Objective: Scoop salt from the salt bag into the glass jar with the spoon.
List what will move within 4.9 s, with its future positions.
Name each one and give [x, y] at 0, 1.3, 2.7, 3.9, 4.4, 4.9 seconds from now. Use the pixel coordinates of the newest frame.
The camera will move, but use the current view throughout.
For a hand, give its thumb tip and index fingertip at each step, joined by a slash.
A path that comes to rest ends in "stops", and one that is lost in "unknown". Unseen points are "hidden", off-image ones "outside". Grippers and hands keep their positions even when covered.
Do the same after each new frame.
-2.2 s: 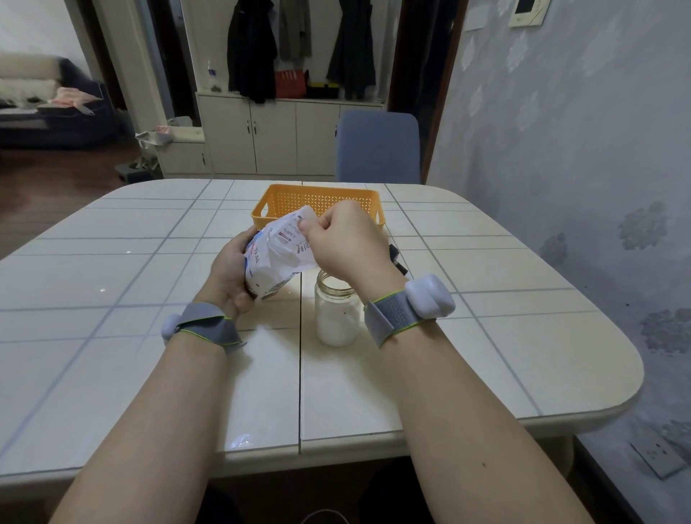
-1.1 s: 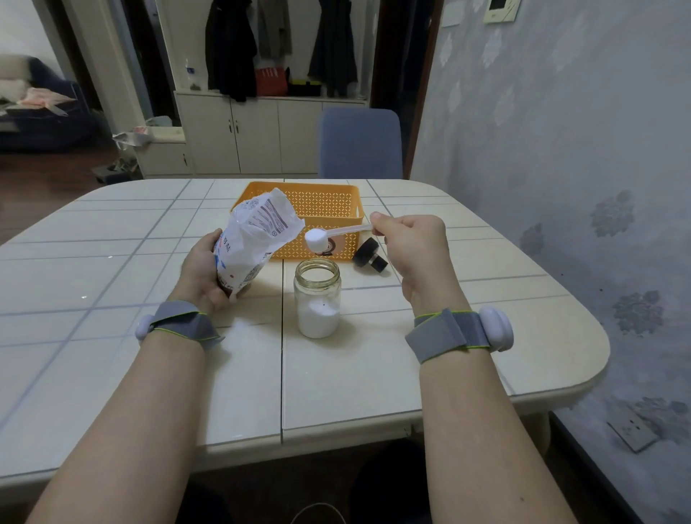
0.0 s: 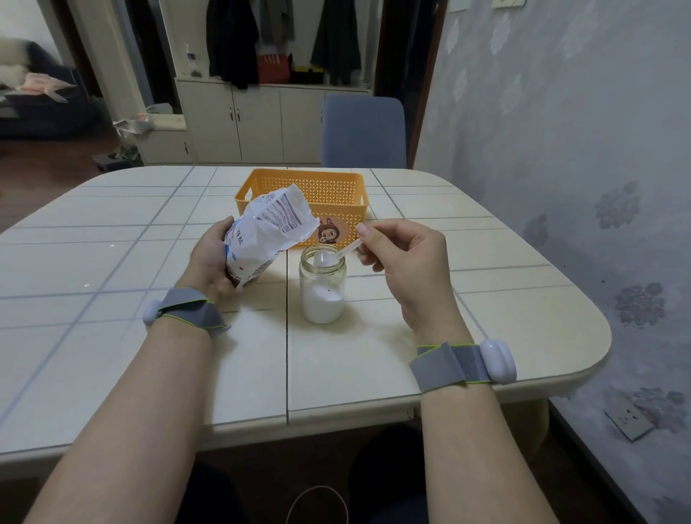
white plastic salt bag: [266, 233] [259, 249] [272, 242] stops
small white plastic spoon: [343, 252] hidden [334, 219] [342, 246] [352, 232] [338, 226]
right hand: [363, 229]/[360, 235] [283, 213]/[274, 225] [368, 222]/[364, 226] [369, 233]/[367, 232] [390, 223]/[386, 223] [297, 207]/[293, 219]

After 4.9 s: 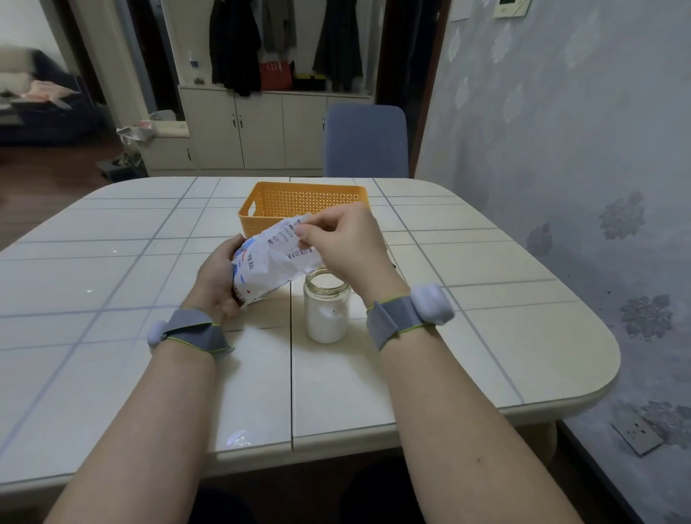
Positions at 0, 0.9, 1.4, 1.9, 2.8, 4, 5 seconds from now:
white plastic salt bag: [273, 258] [273, 255] [272, 255] [268, 249] [271, 251] [269, 252] [270, 220]
small white plastic spoon: [344, 247] [320, 235] [330, 239] [351, 256] [352, 269] hidden hidden
left hand: [248, 236]/[274, 237] [247, 238]/[268, 240] [245, 239]/[266, 239] [235, 238]/[255, 239] [240, 238]/[257, 241] [221, 225]/[253, 233] [249, 228]/[270, 242]
right hand: [303, 228]/[299, 240] [325, 229]/[326, 248] [365, 232]/[362, 248] [389, 248]/[386, 263] [378, 255]/[375, 257] [315, 222]/[312, 225] [300, 160]/[295, 178]

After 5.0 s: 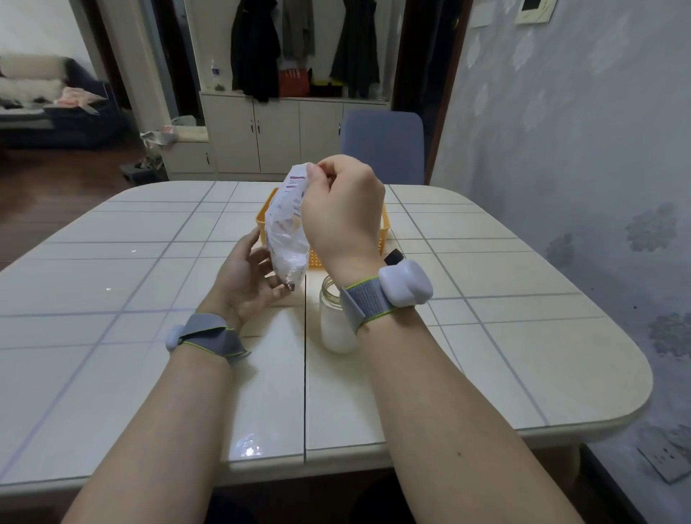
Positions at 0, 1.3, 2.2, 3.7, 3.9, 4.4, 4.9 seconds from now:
white plastic salt bag: [287, 227] [282, 254] [296, 250] [283, 242] [284, 242] [285, 244] [278, 253]
small white plastic spoon: hidden hidden [341, 254] [365, 277] [368, 280] [347, 235] [339, 239]
left hand: [266, 234]/[286, 248] [269, 234]/[283, 251] [267, 233]/[279, 246] [251, 234]/[270, 246] [251, 233]/[269, 245] [253, 234]/[270, 244] [258, 233]/[271, 245]
right hand: [320, 167]/[314, 186] [295, 248]/[291, 255] [363, 256]/[360, 258] [393, 267]/[391, 265] [398, 267]/[395, 266] [373, 230]/[371, 237] [302, 243]/[302, 259]

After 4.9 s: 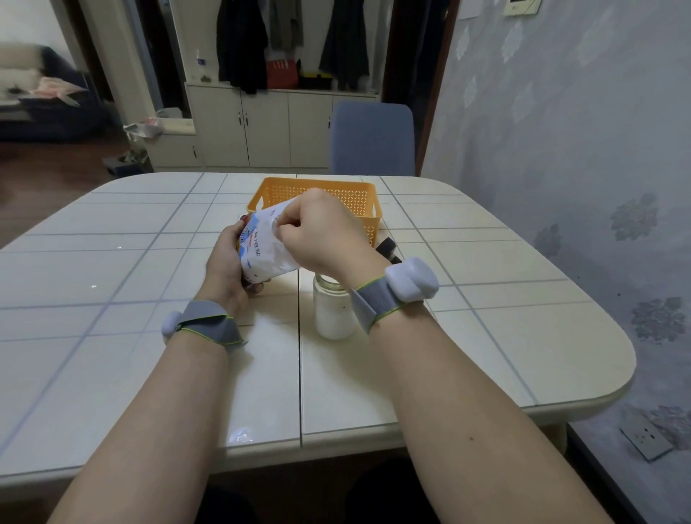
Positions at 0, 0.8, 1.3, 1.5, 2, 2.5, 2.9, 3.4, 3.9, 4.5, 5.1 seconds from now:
white plastic salt bag: [270, 242] [281, 235] [283, 236] [279, 235] [280, 234] [281, 234] [281, 234] [282, 234] [272, 243] [274, 247] [285, 240]
small white plastic spoon: [332, 224] [319, 231] [339, 231] [352, 231] [362, 257] [359, 263] [361, 267] [346, 224] hidden hidden [330, 229]
right hand: [295, 229]/[295, 245] [336, 238]/[335, 232] [370, 234]/[370, 236] [387, 237]/[387, 238] [398, 255]/[395, 256] [391, 251]/[389, 254] [392, 257]/[388, 258] [371, 212]/[366, 223] [293, 236]/[280, 248] [295, 230]/[308, 246] [345, 223]/[343, 243]

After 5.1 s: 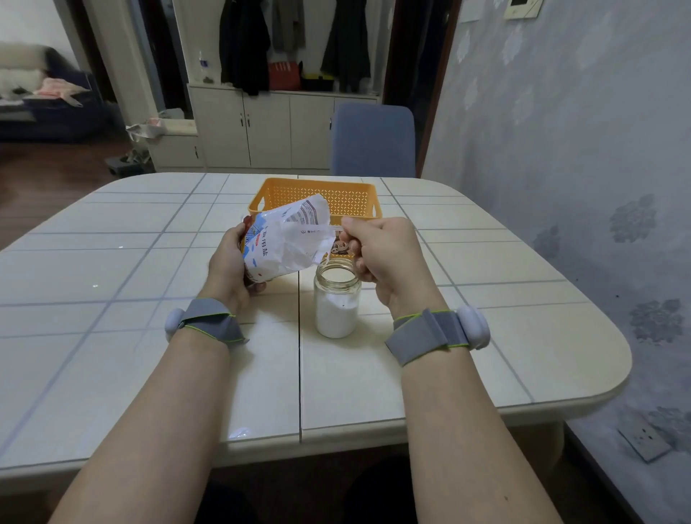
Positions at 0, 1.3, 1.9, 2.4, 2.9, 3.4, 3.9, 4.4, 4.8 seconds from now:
white plastic salt bag: [285, 240] [284, 236] [284, 236] [284, 236] [280, 238] [271, 245] [284, 242] stops
small white plastic spoon: [329, 229] [360, 268] [359, 269] [360, 267] hidden hidden hidden [333, 236] [356, 237]
right hand: [344, 223]/[342, 243] [389, 252]/[388, 266] [383, 260]/[379, 259] [391, 259]/[386, 261] [324, 223]/[320, 229] [292, 234]/[290, 257] [321, 222]/[327, 245] [364, 230]/[360, 245] [395, 232]/[390, 246]

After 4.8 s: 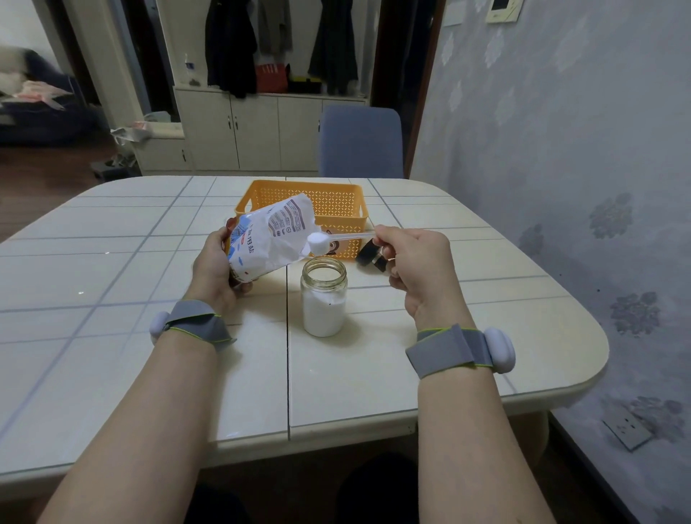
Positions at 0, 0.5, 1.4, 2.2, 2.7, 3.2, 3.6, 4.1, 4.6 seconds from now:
small white plastic spoon: [341, 237] [344, 265] [345, 263] hidden hidden hidden [321, 236] [339, 237] [344, 260]
right hand: [380, 231]/[375, 245] [373, 251]/[372, 265] [375, 253]/[370, 256] [266, 232]/[256, 238] [288, 237]/[279, 254] [322, 226]/[320, 240] [346, 229]/[340, 241] [376, 232]/[373, 243] [377, 250]/[376, 265]

